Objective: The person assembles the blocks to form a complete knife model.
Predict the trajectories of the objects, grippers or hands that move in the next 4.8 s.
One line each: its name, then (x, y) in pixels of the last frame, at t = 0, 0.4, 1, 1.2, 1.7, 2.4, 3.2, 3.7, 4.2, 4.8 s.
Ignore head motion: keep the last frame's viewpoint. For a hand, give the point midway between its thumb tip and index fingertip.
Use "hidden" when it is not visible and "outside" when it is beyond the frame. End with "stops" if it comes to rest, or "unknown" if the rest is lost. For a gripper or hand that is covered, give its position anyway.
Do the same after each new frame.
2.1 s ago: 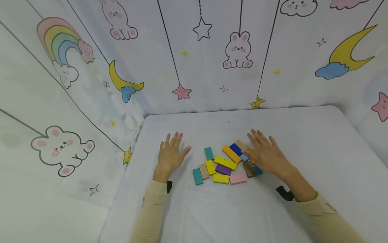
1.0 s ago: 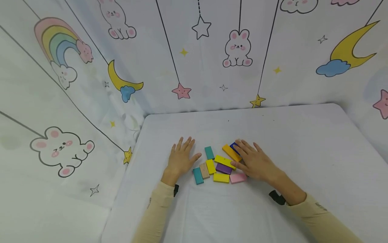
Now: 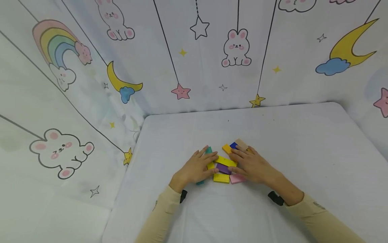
long yellow block: (226, 162) (226, 162) (226, 162) (225, 161) (224, 159) (220, 154) (211, 150) (206, 148) (204, 147) (201, 142)
long orange block: (230, 151) (230, 151) (230, 151) (230, 151) (230, 151) (230, 150) (229, 150) (225, 149) (221, 147) (218, 143)
teal block: (209, 151) (209, 151) (209, 151) (208, 152) (207, 152) (205, 151) (196, 150) (191, 150) hidden hidden
right hand: (231, 163) (230, 162) (228, 163) (228, 162) (229, 164) (229, 164) (229, 164) (223, 164) (219, 160) (215, 156)

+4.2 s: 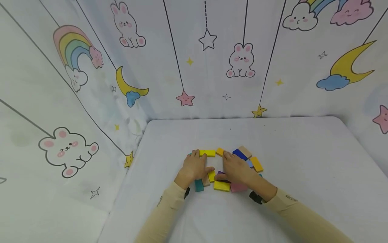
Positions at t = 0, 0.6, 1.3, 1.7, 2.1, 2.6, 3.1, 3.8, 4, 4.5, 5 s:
long yellow block: (206, 153) (204, 149) (202, 147) (201, 145) stops
long orange block: (224, 154) (221, 150) (220, 148) (219, 144) stops
left hand: (211, 162) (208, 159) (207, 156) (206, 154) (204, 152) (204, 152) (204, 152) (205, 150) (207, 149) (211, 151) (213, 153)
right hand: (221, 168) (217, 163) (216, 159) (214, 157) (212, 155) (213, 153) (213, 153) (231, 152) (234, 154) (238, 159) (239, 165)

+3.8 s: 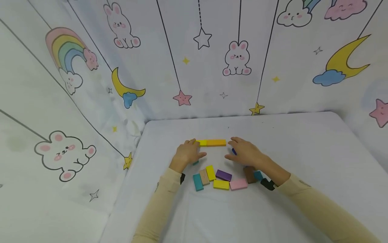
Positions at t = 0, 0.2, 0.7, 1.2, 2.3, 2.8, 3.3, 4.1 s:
dark blue block: (235, 152) (235, 152) (237, 153) (237, 151) (235, 146) (235, 145) (235, 143) (234, 142)
tan wooden block: (243, 148) (243, 148) (243, 148) (243, 148) (243, 144) (244, 141) (246, 140) (248, 141)
left hand: (204, 149) (205, 148) (209, 150) (212, 152) stops
right hand: (229, 150) (232, 152) (236, 157) (237, 163) (234, 158) (233, 156) (233, 153) (230, 153)

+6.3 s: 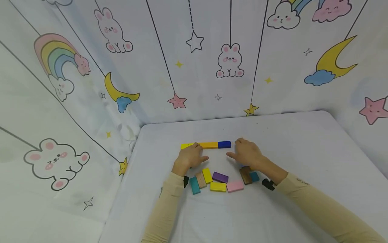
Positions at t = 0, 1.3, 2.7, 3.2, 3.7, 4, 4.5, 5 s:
tan wooden block: (243, 141) (241, 141) (237, 143) stops

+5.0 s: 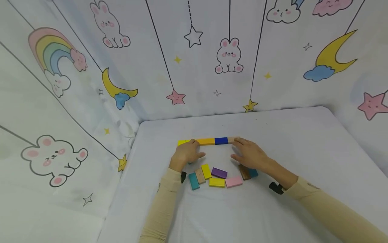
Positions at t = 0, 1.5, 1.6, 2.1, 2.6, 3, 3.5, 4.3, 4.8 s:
short orange block: hidden (248, 156) (249, 156) (247, 155) (248, 154) (248, 154) (248, 152) (248, 147) (248, 143)
right hand: (234, 151) (248, 168) (248, 168) (247, 166) (247, 166) (247, 167) (246, 165) (247, 156) (247, 153)

